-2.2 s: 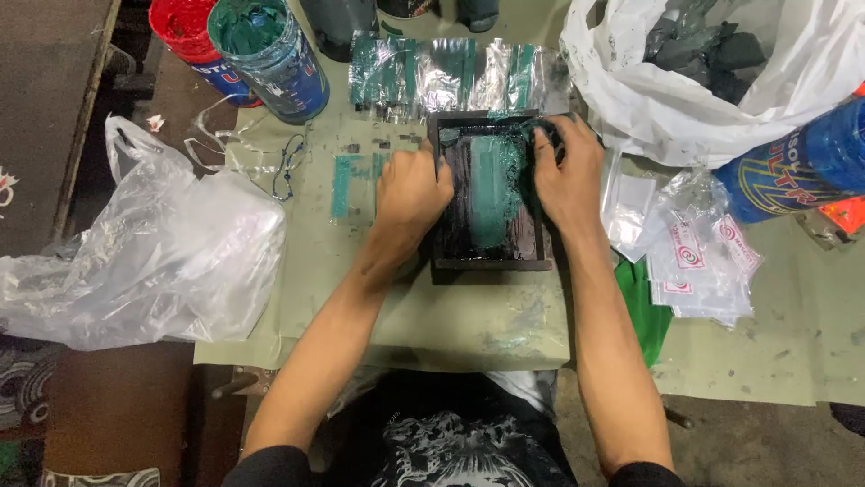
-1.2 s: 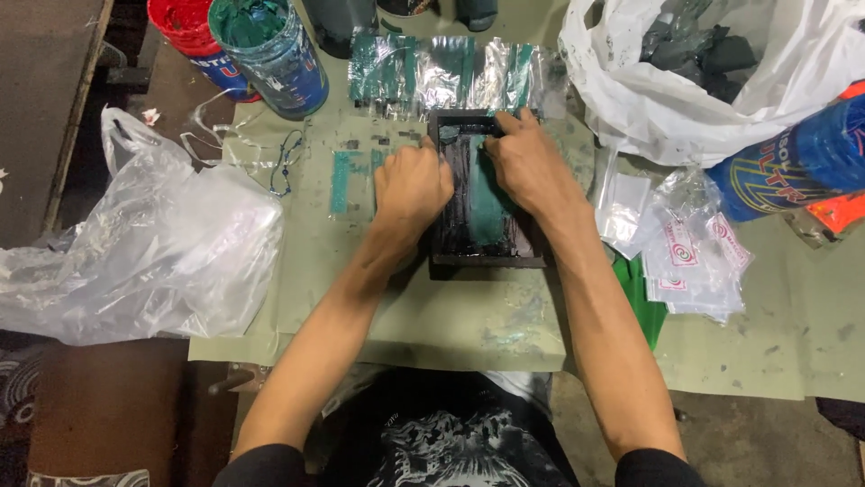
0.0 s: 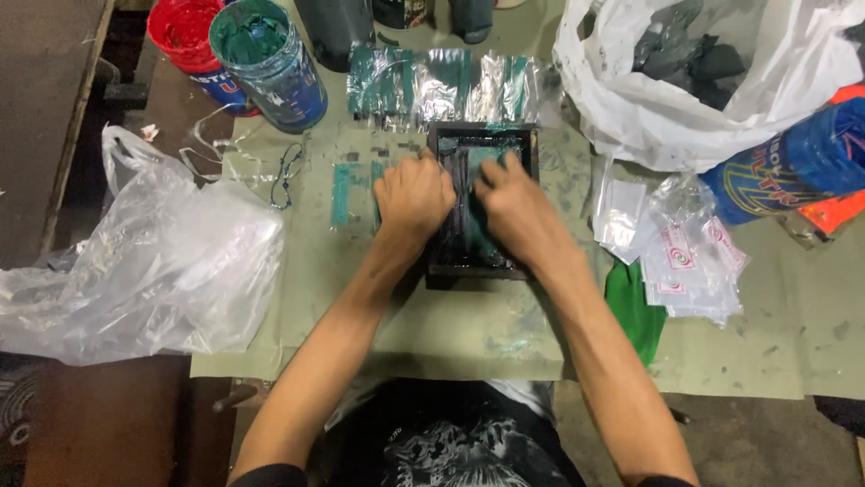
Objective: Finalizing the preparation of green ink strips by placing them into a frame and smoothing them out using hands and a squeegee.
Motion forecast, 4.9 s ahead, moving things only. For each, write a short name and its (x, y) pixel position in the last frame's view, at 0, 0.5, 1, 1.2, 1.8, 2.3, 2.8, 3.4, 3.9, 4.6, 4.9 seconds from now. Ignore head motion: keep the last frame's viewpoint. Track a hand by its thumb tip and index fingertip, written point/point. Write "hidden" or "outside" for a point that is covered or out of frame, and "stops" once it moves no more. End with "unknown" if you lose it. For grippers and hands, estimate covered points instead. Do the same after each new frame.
dark wooden screen-printing frame: (482, 203) (485, 202) (484, 202) (484, 201) (485, 201) (484, 202) (483, 204) (483, 204) (487, 196) (589, 131) (557, 152)
small ink-covered squeegee: (487, 173) (491, 139) (488, 192) (489, 221) (491, 148) (489, 232) (512, 215) (467, 281) stops
clear plastic strip with green stripes: (366, 195) (366, 195) (366, 195) (366, 195) (366, 195) (366, 195) (366, 195) (366, 195) (407, 191) stops
left hand: (435, 166)/(426, 155) (436, 170)/(430, 165) (436, 172)/(427, 161) (439, 172)/(429, 165) (438, 172)/(427, 164) (437, 170)/(428, 163) (452, 157)/(420, 147) (391, 165)/(381, 119) (393, 187)/(382, 129) (383, 184)/(385, 120) (390, 164)/(386, 123)
right hand: (490, 194)/(481, 192) (488, 149)/(482, 153) (496, 203)/(480, 206) (501, 235)/(487, 239) (492, 165)/(482, 161) (506, 249)/(486, 244) (521, 222)/(515, 209) (532, 221)/(547, 214) (532, 215)/(547, 227) (654, 176)/(688, 194) (624, 180)/(634, 194)

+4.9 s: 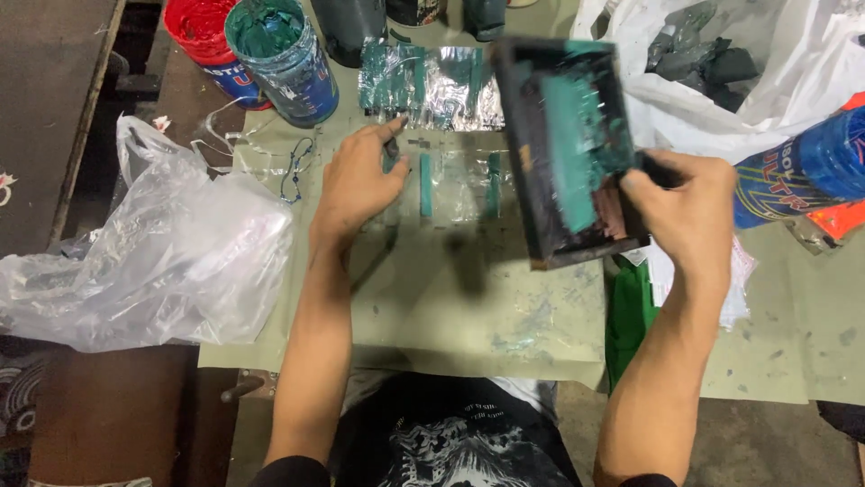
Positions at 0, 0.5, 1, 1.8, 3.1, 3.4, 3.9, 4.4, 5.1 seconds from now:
dark wooden screen-printing frame: (570, 152) (466, 300) stops
clear plastic strip with green stripes: (426, 185) (430, 186) (433, 186) (437, 175) (469, 86) (471, 86) (472, 86) (468, 85) (452, 85)
left hand: (403, 160)/(400, 119) (381, 134)/(377, 119) (382, 154)/(383, 125) (390, 139)/(391, 113) (395, 50)/(409, 31) (390, 57)/(406, 33) (400, 45)/(406, 6) (388, 57)/(380, 13) (388, 107)/(404, 51)
right hand: (639, 180)/(649, 195) (500, 268)/(489, 239) (532, 161)/(514, 136) (535, 154)/(527, 131) (576, 67)/(573, 49) (571, 74)/(576, 50) (585, 78)/(571, 78) (585, 72)/(571, 63) (489, 85)/(472, 39)

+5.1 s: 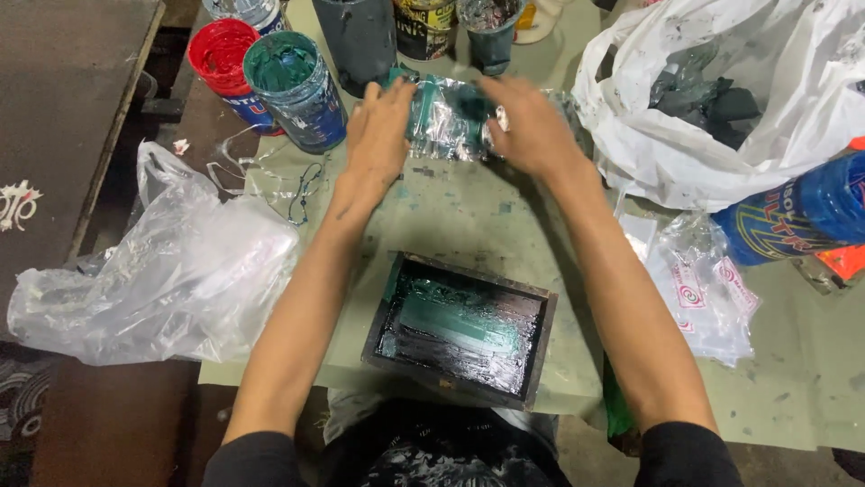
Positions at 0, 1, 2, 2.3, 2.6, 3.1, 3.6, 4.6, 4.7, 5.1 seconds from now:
clear plastic strip with green stripes: (457, 119) (451, 119) (473, 127) stops
clear plastic strip with red logo: hidden hidden hidden hidden hidden hidden hidden (716, 292) (720, 290) (690, 257)
left hand: (394, 138)/(411, 87) (417, 167)/(424, 106) (637, 239)/(662, 208) (610, 249)/(644, 222) (626, 234)/(666, 202) (642, 200)/(638, 176) (639, 213)/(634, 171) (650, 215)/(646, 184) (648, 218)/(644, 186) (602, 199)/(605, 156)
right hand: (491, 122)/(475, 79) (453, 164)/(434, 118) (742, 250)/(749, 243) (729, 265)/(734, 257) (726, 264)/(729, 254) (731, 265)/(729, 254) (719, 258)/(713, 246) (661, 245)/(703, 239) (665, 247)/(707, 238) (703, 259)/(758, 256)

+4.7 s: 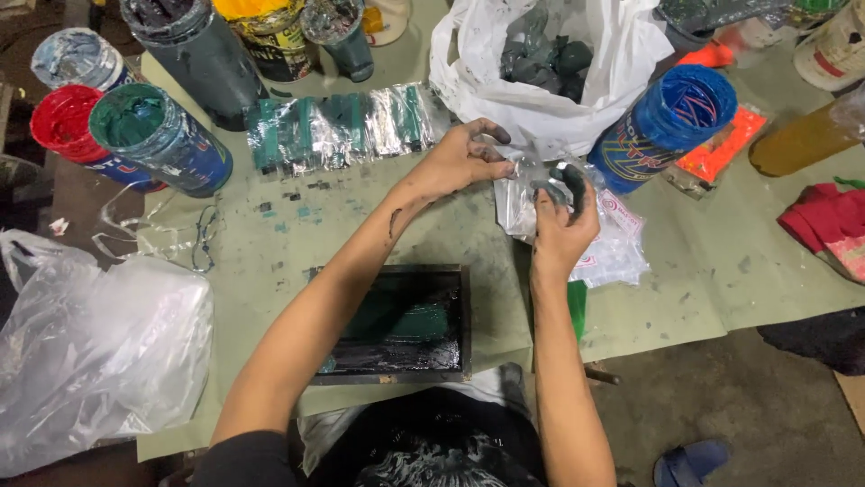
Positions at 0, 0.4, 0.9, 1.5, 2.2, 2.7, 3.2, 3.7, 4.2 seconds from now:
blank clear plastic strip: (524, 193) (512, 191) (440, 191) (380, 202) (371, 170) (331, 145) (341, 172) (331, 204) (356, 211)
clear plastic strip with red logo: (600, 216) (567, 194) (589, 189) (650, 156) (584, 200) stops
left hand: (513, 169)/(507, 142) (462, 162)/(459, 125) (362, 162)/(362, 135) (295, 170)/(292, 144) (328, 133)/(348, 89) (255, 88)/(262, 13) (296, 131)/(313, 71) (248, 184)/(250, 147) (262, 209)/(250, 178)
right hand: (538, 191)/(567, 173) (566, 192)/(605, 176) (632, 195)/(686, 178) (711, 157)/(786, 174) (434, 129)/(429, 112) (455, 153)/(448, 144) (407, 99)/(400, 53) (374, 158)/(363, 163) (428, 142)/(425, 140)

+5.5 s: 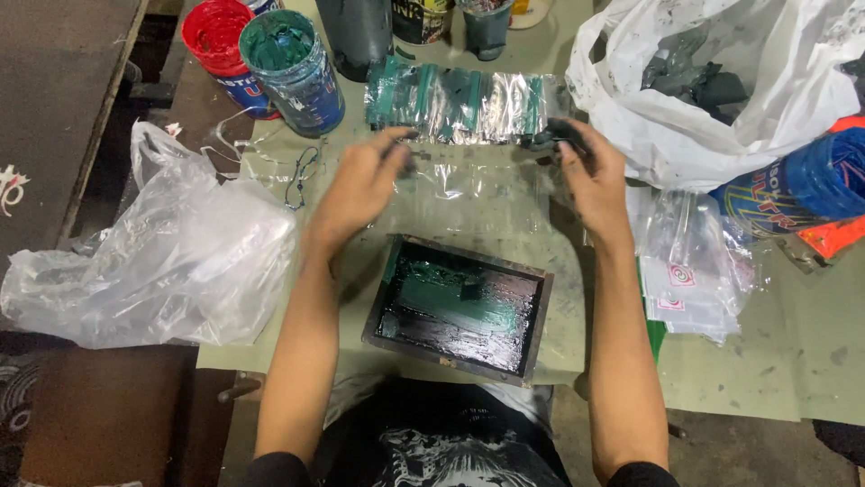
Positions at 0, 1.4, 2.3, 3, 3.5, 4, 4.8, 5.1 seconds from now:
dark wooden screen-printing frame: (458, 310) (458, 310) (458, 310) (456, 311) (493, 226) (494, 147) (466, 161) (471, 165)
blank clear plastic strip: (466, 193) (464, 201) (465, 210) (442, 223) stops
left hand: (408, 148)/(419, 139) (416, 179)/(420, 162) (412, 183)/(415, 168) (387, 140)/(391, 137) (386, 143)/(397, 122) (411, 146)/(402, 120) (422, 168)/(407, 128) (429, 173)/(414, 132)
right hand: (559, 147)/(552, 125) (533, 202)/(522, 177) (541, 184)/(532, 173) (490, 285)/(490, 262) (548, 216)/(545, 195) (553, 169)/(558, 157) (540, 153)/(542, 144) (510, 175)/(513, 160)

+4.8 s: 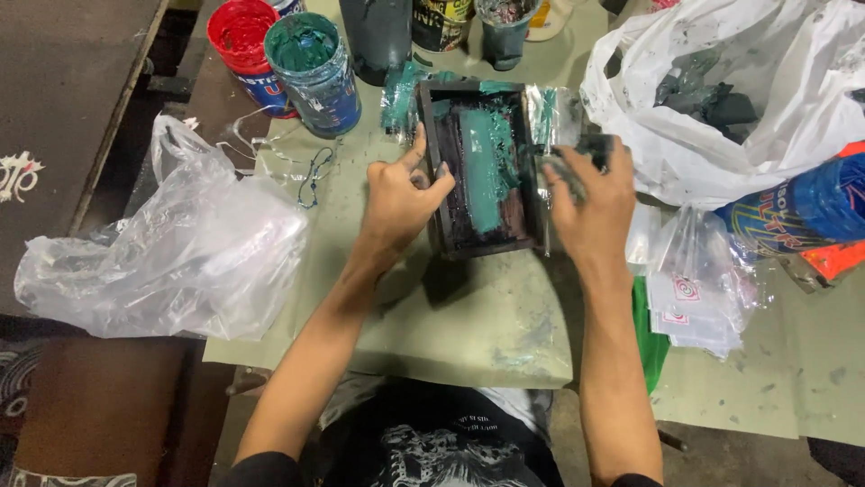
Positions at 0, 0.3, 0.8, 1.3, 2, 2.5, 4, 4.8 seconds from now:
dark wooden screen-printing frame: (480, 168) (485, 172) (486, 174) (445, 159) (384, 208) (380, 206) (383, 215) (380, 215)
small ink-covered squeegee: (510, 173) (510, 173) (510, 173) (510, 173) (510, 173) (510, 173) (381, 185) (348, 158)
left hand: (437, 173)/(424, 133) (444, 178)/(431, 137) (442, 176)/(431, 139) (386, 142)/(359, 187) (342, 193)/(332, 175) (342, 192)/(330, 176) (346, 187)/(333, 179) (345, 183)/(333, 178)
right hand: (554, 164)/(557, 155) (523, 184)/(527, 170) (522, 199)/(523, 183) (544, 105)/(543, 93) (437, 134)/(434, 134) (428, 127)/(428, 128) (420, 186)/(412, 174) (401, 155)/(395, 140)

